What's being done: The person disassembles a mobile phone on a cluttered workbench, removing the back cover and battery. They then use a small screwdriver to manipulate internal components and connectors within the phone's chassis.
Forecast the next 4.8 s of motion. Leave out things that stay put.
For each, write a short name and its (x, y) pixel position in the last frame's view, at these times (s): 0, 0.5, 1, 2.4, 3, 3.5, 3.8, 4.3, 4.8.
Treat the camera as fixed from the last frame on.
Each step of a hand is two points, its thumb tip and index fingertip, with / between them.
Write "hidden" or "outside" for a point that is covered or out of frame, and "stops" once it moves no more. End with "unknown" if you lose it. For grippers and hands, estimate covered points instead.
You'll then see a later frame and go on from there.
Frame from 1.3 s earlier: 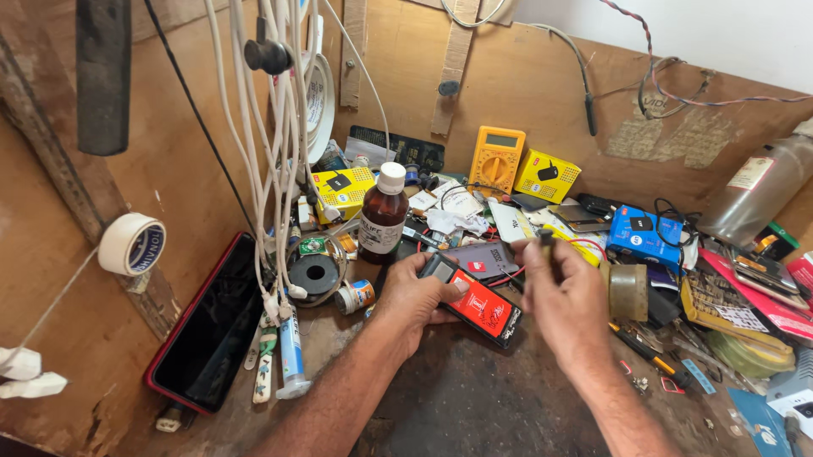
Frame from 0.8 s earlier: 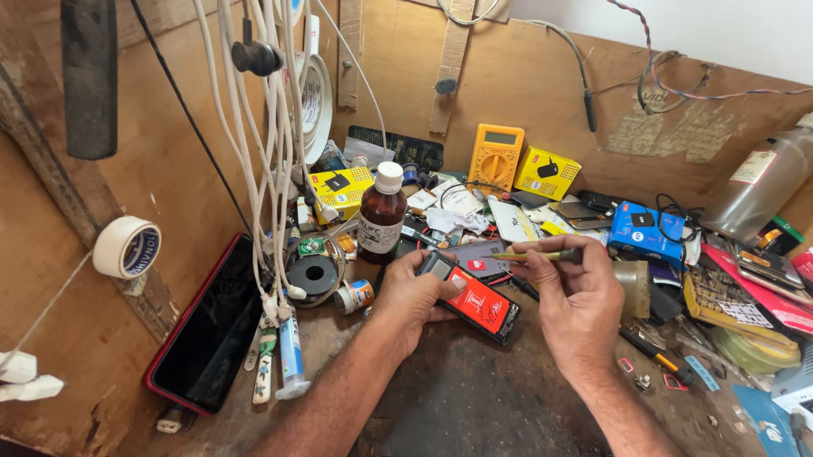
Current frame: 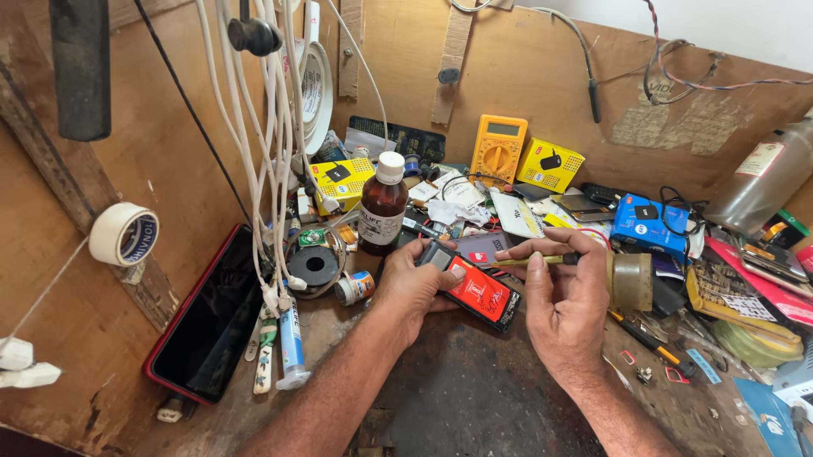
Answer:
small yellow screwdriver with black cap: (533, 261) (531, 263) (530, 262) (512, 253) (509, 241) (504, 242) (511, 240) stops
right hand: (535, 258)/(549, 232) (531, 258)/(545, 233) (529, 256)/(545, 233) (498, 251)/(519, 234) (491, 243)/(512, 221) (490, 247)/(502, 222) (487, 240)/(508, 217) (490, 249)/(504, 221) (486, 240)/(508, 220)

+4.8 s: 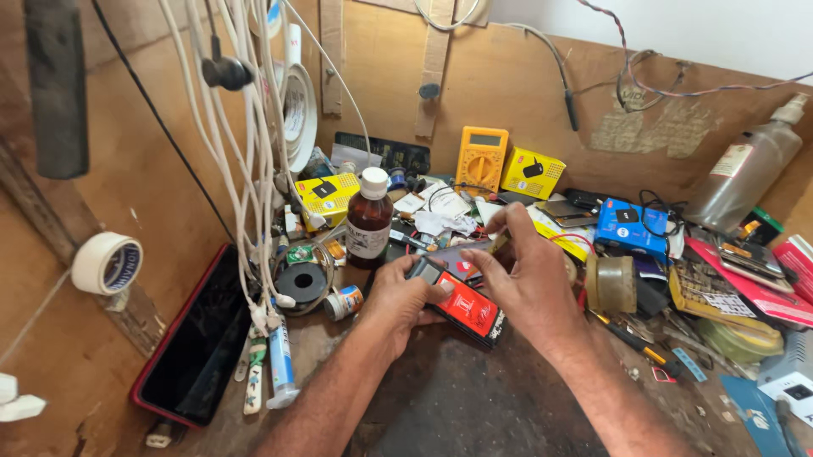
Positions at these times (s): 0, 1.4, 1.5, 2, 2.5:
black phone with red battery: (457, 300) (466, 270) (467, 280) (460, 307) (460, 317)
small yellow screwdriver with black cap: (493, 248) (516, 219) (509, 233) (499, 254) (501, 264)
left hand: (450, 291)/(442, 264) (452, 261)/(450, 238) (455, 272)/(450, 247) (450, 298)/(446, 271) (452, 307)/(442, 280)
right hand: (470, 253)/(491, 233) (487, 229)/(519, 208) (487, 240)/(511, 215) (480, 263)/(499, 241) (480, 265)/(504, 249)

